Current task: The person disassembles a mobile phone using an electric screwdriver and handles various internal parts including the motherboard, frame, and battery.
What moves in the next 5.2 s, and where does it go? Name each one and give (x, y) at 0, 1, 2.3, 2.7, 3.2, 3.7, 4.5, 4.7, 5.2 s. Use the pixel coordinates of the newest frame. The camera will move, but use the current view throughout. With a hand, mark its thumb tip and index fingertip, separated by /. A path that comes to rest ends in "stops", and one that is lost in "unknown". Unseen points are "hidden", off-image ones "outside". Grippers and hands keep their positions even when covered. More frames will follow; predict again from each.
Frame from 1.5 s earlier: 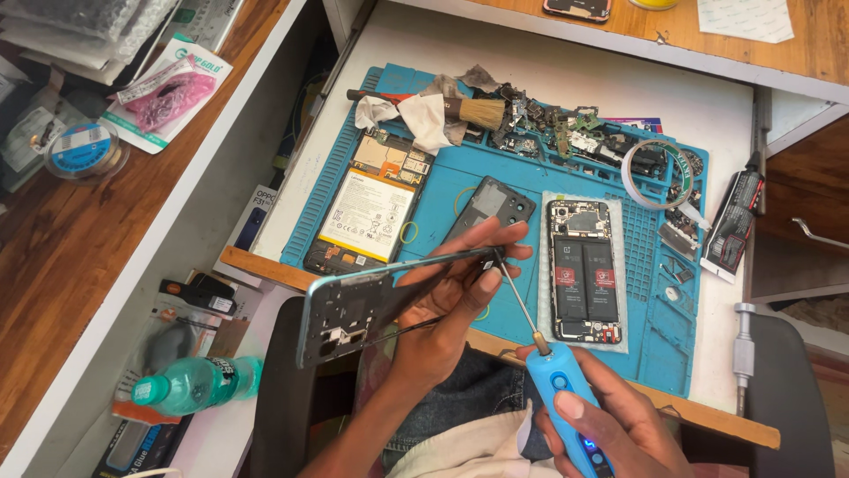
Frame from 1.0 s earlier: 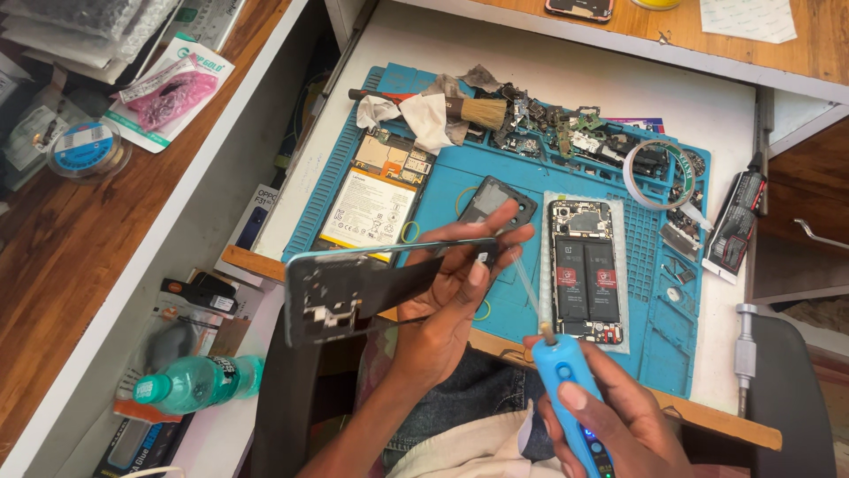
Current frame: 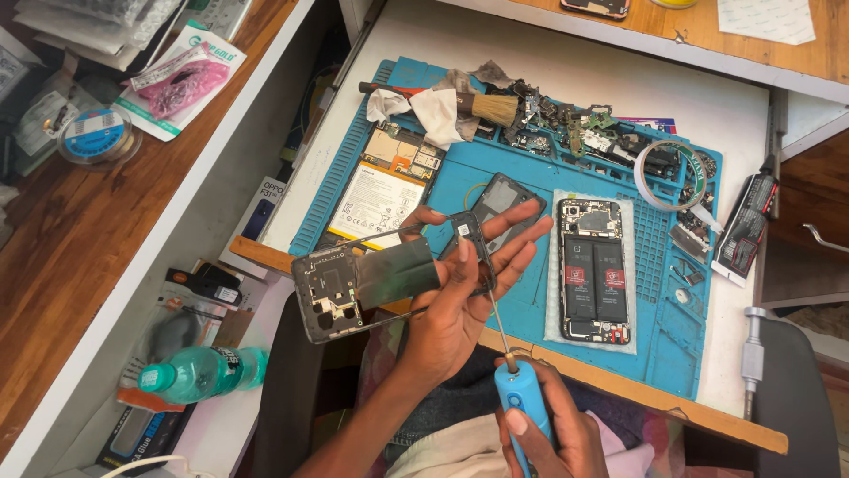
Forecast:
blue electric screwdriver: (524, 412) (529, 409) (741, 356) (747, 363) (700, 416) (625, 436) (652, 448) (651, 455) (623, 467)
phone mid-frame: (393, 276) (395, 293) (595, 266) (618, 274) (641, 275) stops
left hand: (463, 239)/(511, 214) (462, 265)/(521, 223) (578, 260)/(569, 222) (607, 259)/(545, 214) (669, 292)/(687, 279) (580, 334)/(607, 339) (594, 325)/(634, 330) (607, 334)/(639, 348) (578, 342)/(607, 354)
right hand: (505, 406)/(505, 358) (516, 403)/(504, 355) (709, 330)/(694, 289) (713, 331)/(686, 287) (646, 387)/(621, 337) (568, 417)/(591, 374) (637, 436)/(596, 378) (642, 443)/(565, 399) (597, 452)/(560, 388)

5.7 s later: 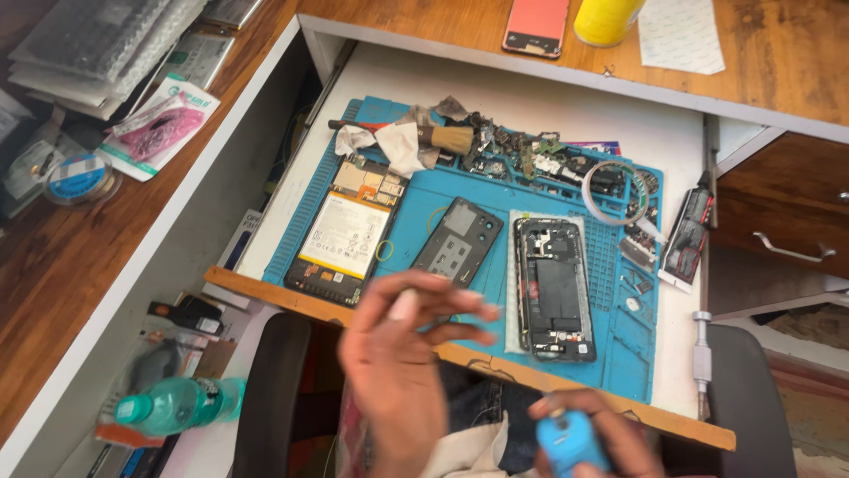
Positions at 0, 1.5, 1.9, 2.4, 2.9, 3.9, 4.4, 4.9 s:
blue electric screwdriver: (570, 446) (800, 61) stops
phone mid-frame: (556, 288) (554, 278) (547, 281) (546, 279) (552, 277) (526, 266) (521, 264) (569, 254)
opened phone with black and red battery: (544, 288) (544, 288) (544, 288) (544, 280) (551, 276) (533, 264) (526, 262) (570, 256)
bubble wrap pouch: (547, 283) (547, 283) (547, 283) (547, 283) (546, 275) (571, 269) (593, 255) (576, 239)
left hand: (402, 304)/(438, 283) (561, 365)/(532, 276) (537, 359)/(525, 272) (533, 360)/(527, 263) (536, 366)/(531, 263) (539, 320)/(526, 253) (517, 278)/(518, 243) (605, 314)/(577, 235)
right hand: (580, 464)/(554, 412) (590, 267)/(593, 228) (572, 277)/(580, 238) (578, 276)/(594, 237) (577, 258)/(569, 256) (581, 265)/(571, 232) (619, 248)/(619, 219) (595, 248)/(577, 232)

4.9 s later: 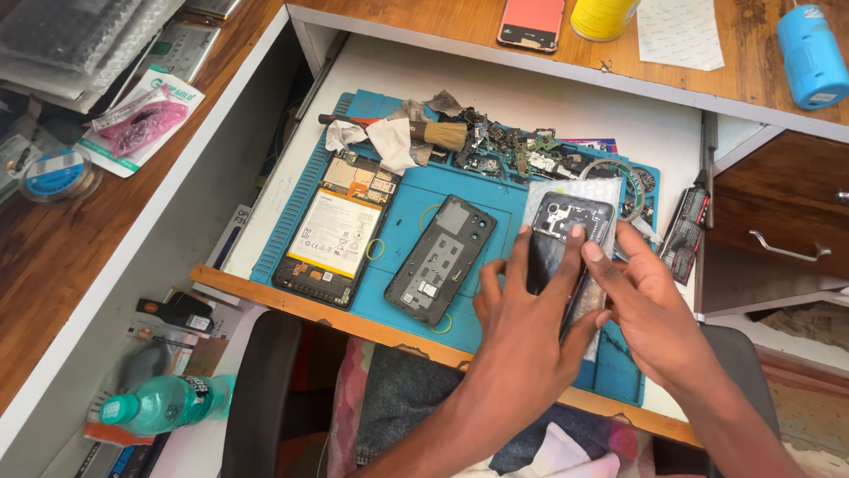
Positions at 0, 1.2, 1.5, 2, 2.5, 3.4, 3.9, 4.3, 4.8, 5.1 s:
phone mid-frame: (564, 259) (453, 254) (411, 256) (492, 256) (499, 255) (523, 303) (520, 302) (414, 266) (392, 240) (450, 257)
opened phone with black and red battery: (564, 263) (544, 287) (541, 292) stops
bubble wrap pouch: (570, 246) (548, 282) stops
left hand: (601, 319)/(573, 236) (419, 269)/(450, 211) (369, 263)/(391, 202) (448, 295)/(483, 215) (516, 327)/(511, 222) (471, 278)/(515, 243) (523, 327)/(512, 247) (406, 264)/(401, 202) (333, 211)/(396, 170) (415, 236)/(462, 189)
right hand: (592, 250)/(574, 232) (567, 267)/(597, 236) (573, 267)/(599, 244) (516, 305)/(499, 281) (534, 301)/(523, 288) (520, 310)/(506, 278) (522, 314)/(516, 291) (543, 285)/(540, 269) (495, 292)/(487, 281) (537, 255)/(531, 235)

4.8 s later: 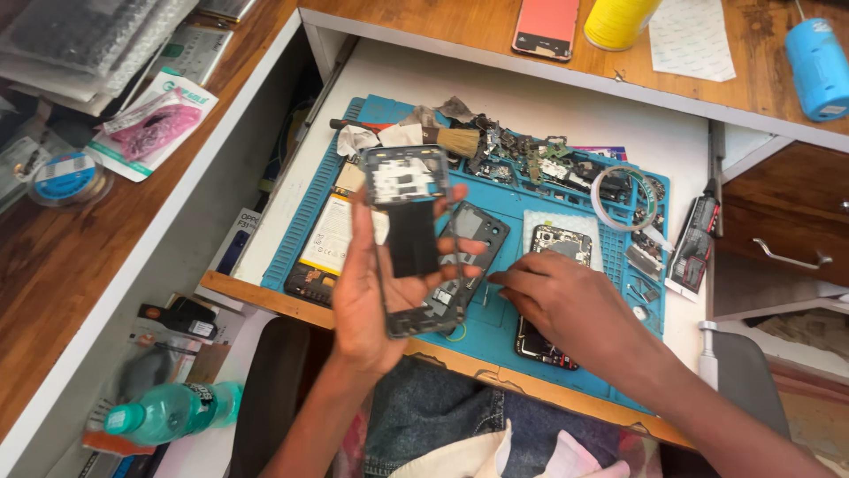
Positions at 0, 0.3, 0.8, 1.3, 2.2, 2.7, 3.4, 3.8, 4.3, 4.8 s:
phone mid-frame: (413, 242) (474, 260) (522, 295) (571, 284) (518, 311) (461, 308) (444, 303) (371, 291) (370, 292) (379, 294)
white paper slip: (690, 37) (690, 37) (690, 37) (690, 37) (690, 37) (690, 37) (661, 103) (532, 247) (493, 237) (628, 142)
left hand: (355, 212)/(417, 172) (442, 238)/(484, 192) (509, 296)/(514, 205) (586, 329)/(557, 229) (491, 302)/(501, 229) (449, 276)/(477, 237) (444, 277)/(458, 250) (366, 272)/(379, 236) (363, 276)/(378, 244) (374, 275)/(388, 245)
right hand: (510, 296)/(502, 284) (558, 259)/(550, 239) (564, 277)/(551, 263) (570, 286)/(565, 251) (559, 285)/(552, 274) (644, 136)/(709, 59) (704, 140)/(699, 152) (597, 248)/(583, 240) (540, 235)/(544, 240) (695, 149)/(690, 153)

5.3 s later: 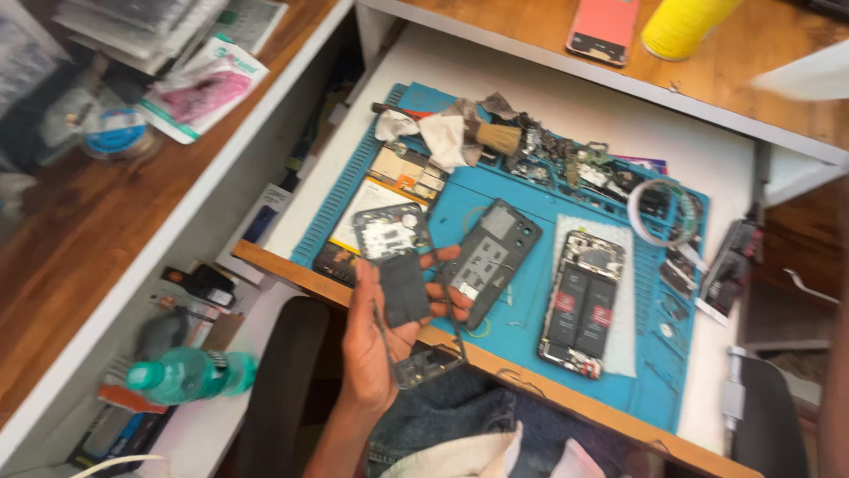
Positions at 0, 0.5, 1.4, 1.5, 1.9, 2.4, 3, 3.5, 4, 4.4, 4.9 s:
phone mid-frame: (407, 293) (408, 293) (465, 306) (471, 312) (489, 323) (551, 359) (551, 364) (543, 357) (532, 352) stops
white paper slip: (807, 73) (798, 67) (774, 92) stops
left hand: (358, 262)/(437, 243) (362, 263)/(440, 251) (522, 343)/(432, 225) (526, 346)/(436, 225) (526, 388)/(476, 241) (572, 438)/(492, 282) (563, 442)/(489, 289) (554, 427)/(496, 276) (550, 445)/(492, 269) stops
right hand: (745, 142)/(756, 134) (798, 114)/(807, 96) (542, 335)/(524, 317) (538, 341)/(525, 317) (572, 347)/(567, 322) (571, 357)/(591, 295) (558, 358)/(582, 288) (542, 361)/(579, 275) (540, 351)/(550, 287) (540, 350)/(546, 304) (541, 344)/(538, 311)

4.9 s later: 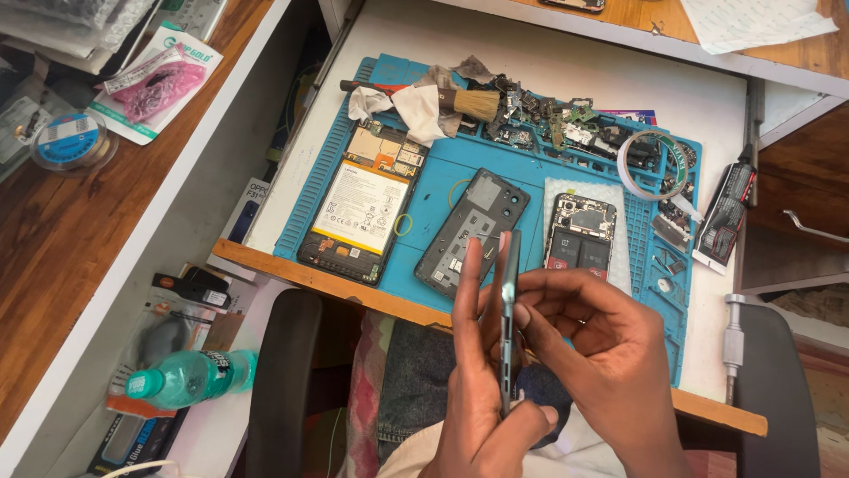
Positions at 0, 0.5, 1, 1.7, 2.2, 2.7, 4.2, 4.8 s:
phone mid-frame: (509, 325) (513, 323) (527, 323) (397, 284) (375, 261) (371, 258) (387, 270) (400, 275)
left hand: (534, 418)/(466, 244) (535, 419)/(468, 245) (539, 406)/(473, 247) (422, 323)/(398, 212) (377, 282)/(377, 188) (376, 277)/(368, 182) (394, 290)/(391, 199) (416, 302)/(406, 209)
right hand: (525, 317)/(521, 284) (528, 315)/(532, 274) (531, 322)/(552, 269) (556, 313)/(549, 287) (488, 441)/(479, 381) (477, 466)/(477, 416) (494, 391)/(485, 383) (484, 384)/(486, 378)

